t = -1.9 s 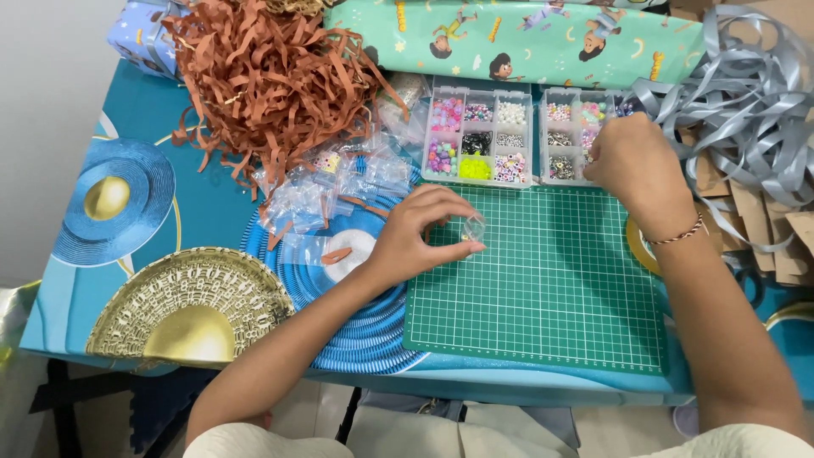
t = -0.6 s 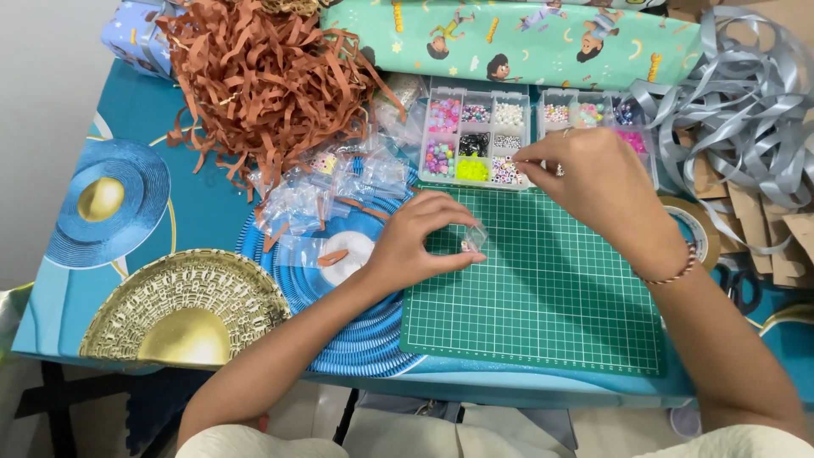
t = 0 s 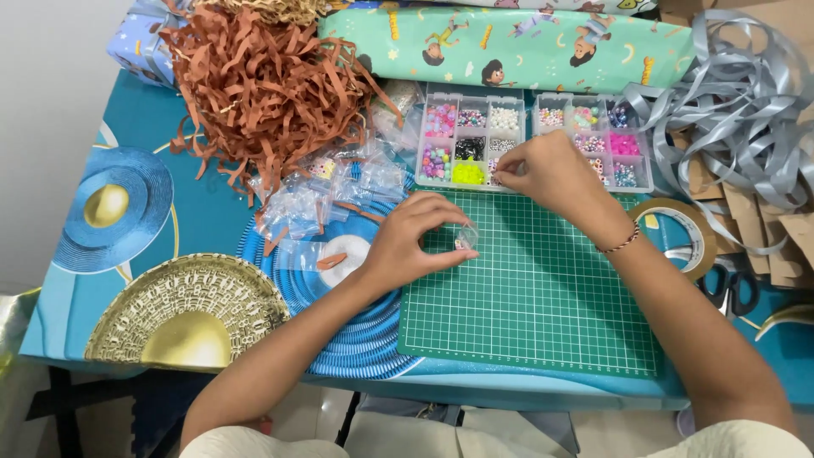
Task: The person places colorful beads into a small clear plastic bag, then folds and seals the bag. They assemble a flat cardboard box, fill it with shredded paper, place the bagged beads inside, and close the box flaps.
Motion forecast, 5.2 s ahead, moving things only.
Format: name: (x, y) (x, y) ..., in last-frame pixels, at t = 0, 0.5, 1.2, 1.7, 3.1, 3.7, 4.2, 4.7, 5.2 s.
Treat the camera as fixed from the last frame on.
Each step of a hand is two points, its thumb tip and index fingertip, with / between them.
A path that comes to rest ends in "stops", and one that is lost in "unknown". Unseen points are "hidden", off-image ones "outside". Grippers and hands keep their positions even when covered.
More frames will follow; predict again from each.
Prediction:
small clear bag of white and multicolored beads: (464, 238) (460, 231) (461, 233) (457, 222) (454, 219) (459, 223) (458, 223) (458, 234) (453, 225)
left hand: (472, 255)/(469, 226) (469, 247)/(464, 216) (469, 249)/(464, 217) (465, 237)/(457, 205) (463, 231)/(459, 205) (467, 239)/(462, 211) (467, 241)/(461, 211) (467, 239)/(463, 210) (472, 240)/(473, 212)
right hand: (500, 179)/(500, 173) (501, 181)/(497, 163) (497, 180)/(493, 167) (475, 210)/(462, 196) (498, 178)/(503, 177) (484, 192)/(477, 185) (475, 210)/(468, 208) (465, 217)/(454, 214) (464, 215)/(468, 204)

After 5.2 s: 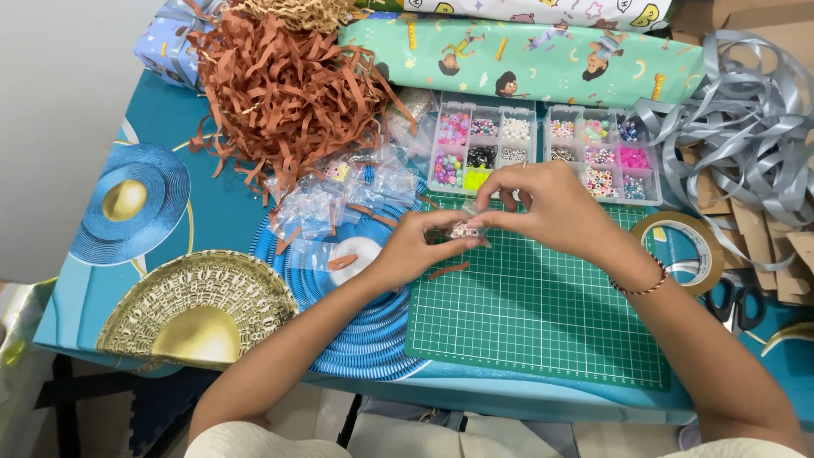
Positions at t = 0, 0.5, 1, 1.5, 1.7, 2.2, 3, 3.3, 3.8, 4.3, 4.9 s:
small clear bag of white and multicolored beads: (466, 229) (465, 231) (459, 231) (462, 237) (462, 234) (468, 236) (476, 245) (477, 245) (469, 245) (469, 253) (474, 269)
left hand: (483, 245)/(485, 217) (482, 247)/(474, 233) (479, 250)/(477, 240) (480, 249)/(481, 235) (479, 250)/(482, 223) (480, 245)/(483, 241) (477, 251)/(484, 231) (474, 238)/(484, 227) (472, 230)/(477, 221) (468, 241)/(472, 241) (475, 252)/(474, 255)
right hand: (477, 219)/(480, 210) (480, 223)/(479, 203) (475, 224)/(473, 197) (474, 231)/(472, 203) (480, 226)/(474, 202) (478, 226)/(477, 211) (488, 223)/(486, 211) (489, 220)/(487, 210) (482, 224)/(483, 229) (480, 243)/(485, 246) (483, 250)/(492, 262)

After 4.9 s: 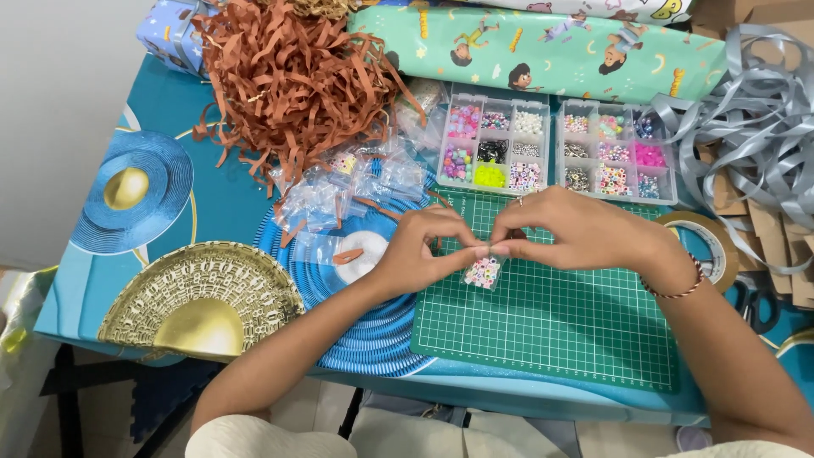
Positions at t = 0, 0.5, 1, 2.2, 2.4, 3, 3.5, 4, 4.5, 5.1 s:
small clear bag of white and multicolored beads: (483, 268) (482, 260) (477, 253) (415, 297) (416, 297) (458, 236) (458, 214) (461, 210) (465, 213) (469, 216)
small clear bag of pastel beads: hidden hidden hidden (402, 269) (401, 270) (388, 278) stops
left hand: (485, 250)/(484, 253) (482, 238)/(480, 249) (480, 237)/(482, 240) (417, 218)/(400, 228) (414, 241)/(395, 243) (442, 192)/(437, 206) (459, 221)/(460, 224) (469, 226)/(469, 226) (458, 230)/(460, 236) (473, 239)/(470, 191)
right hand: (494, 249)/(502, 261) (505, 248)/(500, 254) (497, 241)/(502, 252) (437, 266)/(442, 268) (445, 277)/(452, 282) (472, 242)/(463, 261) (476, 232)/(476, 241) (479, 232)/(481, 240) (470, 241)/(473, 251) (490, 219)/(493, 242)

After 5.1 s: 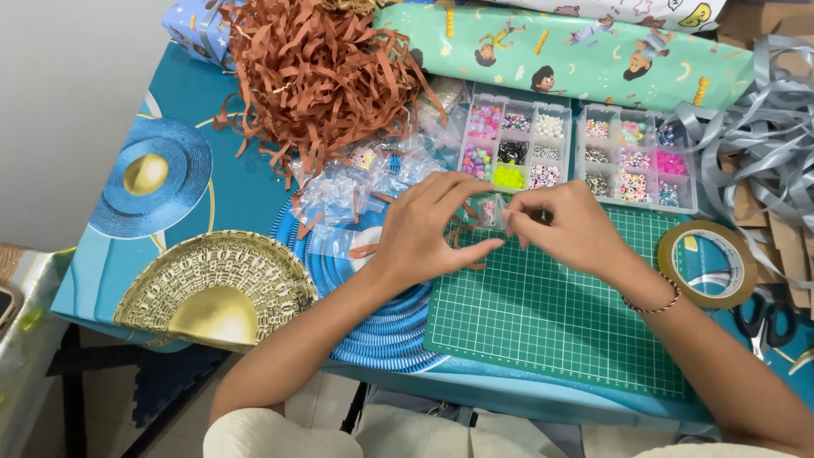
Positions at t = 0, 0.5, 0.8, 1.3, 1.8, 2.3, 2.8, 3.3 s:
small clear bag of white and multicolored beads: (491, 214) (481, 226) (483, 237) (438, 274) (425, 272) hidden hidden hidden
left hand: (495, 237)/(494, 188) (494, 234)/(496, 203) (496, 264)/(503, 225) (452, 259)/(449, 254) (432, 267)/(433, 244) (396, 269)/(422, 250) (400, 273)/(422, 245) (406, 275)/(424, 244)
right hand: (511, 218)/(513, 241) (508, 223)/(516, 244) (508, 236)/(520, 261) (504, 237)/(501, 261) (504, 242)/(501, 261) (695, 229)/(695, 226) outside outside

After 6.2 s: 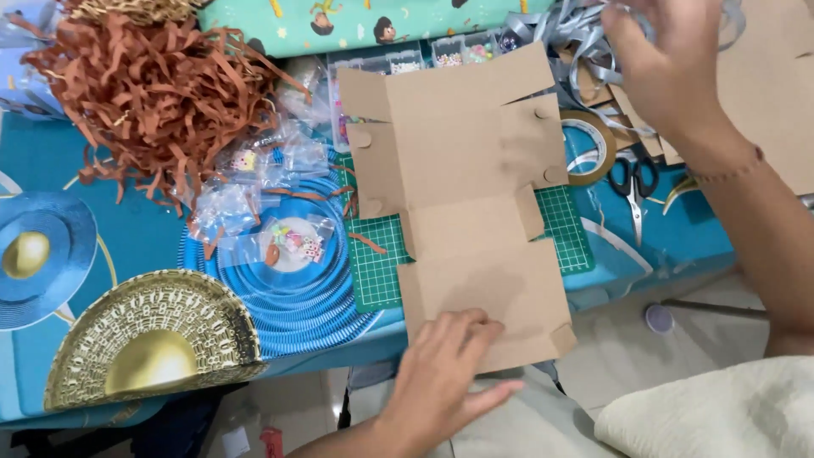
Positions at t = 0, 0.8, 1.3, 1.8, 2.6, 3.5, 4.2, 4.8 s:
brown foldable cardboard box: (460, 210) (462, 222) (589, 227) (411, 171) (399, 177) (407, 160) (398, 157) (395, 159)
left hand: (514, 379)/(492, 327) (517, 144)/(572, 144) (462, 84)/(458, 79) (327, 197)/(322, 196) (481, 290)/(475, 286) (462, 232)/(452, 246) (458, 270)/(451, 226) (463, 266)/(453, 224)

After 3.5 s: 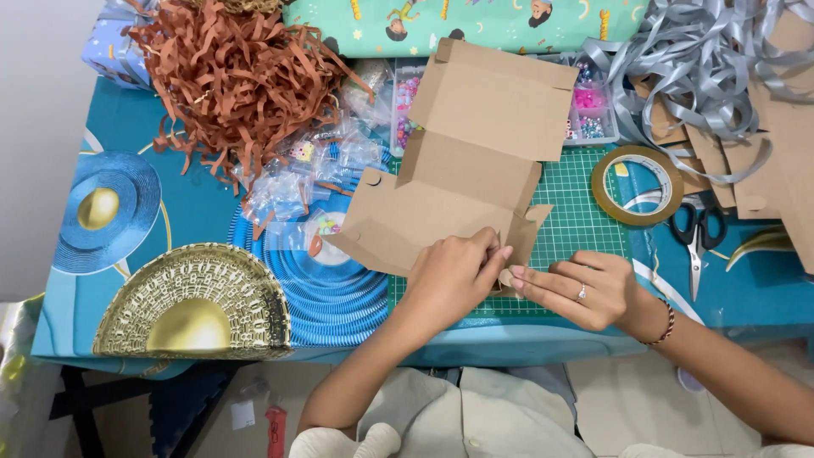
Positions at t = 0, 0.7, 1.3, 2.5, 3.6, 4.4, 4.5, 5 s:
brown foldable cardboard box: (464, 178) (457, 176) (454, 177) (453, 176) (452, 175) (452, 167) (454, 164) (455, 190)
left hand: (504, 254)/(490, 267) (493, 291)/(492, 246) (498, 288)/(495, 244) (497, 271)/(491, 275) (495, 278)/(489, 264) (513, 184)/(474, 199) (530, 159)/(494, 169) (510, 189)/(507, 187)
right hand: (526, 288)/(525, 289) (511, 272)/(507, 273) (516, 276)/(511, 274) (517, 278)/(519, 279) (508, 276)/(505, 281) (546, 209)/(533, 205) (534, 213)/(524, 213) (531, 235)/(526, 232)

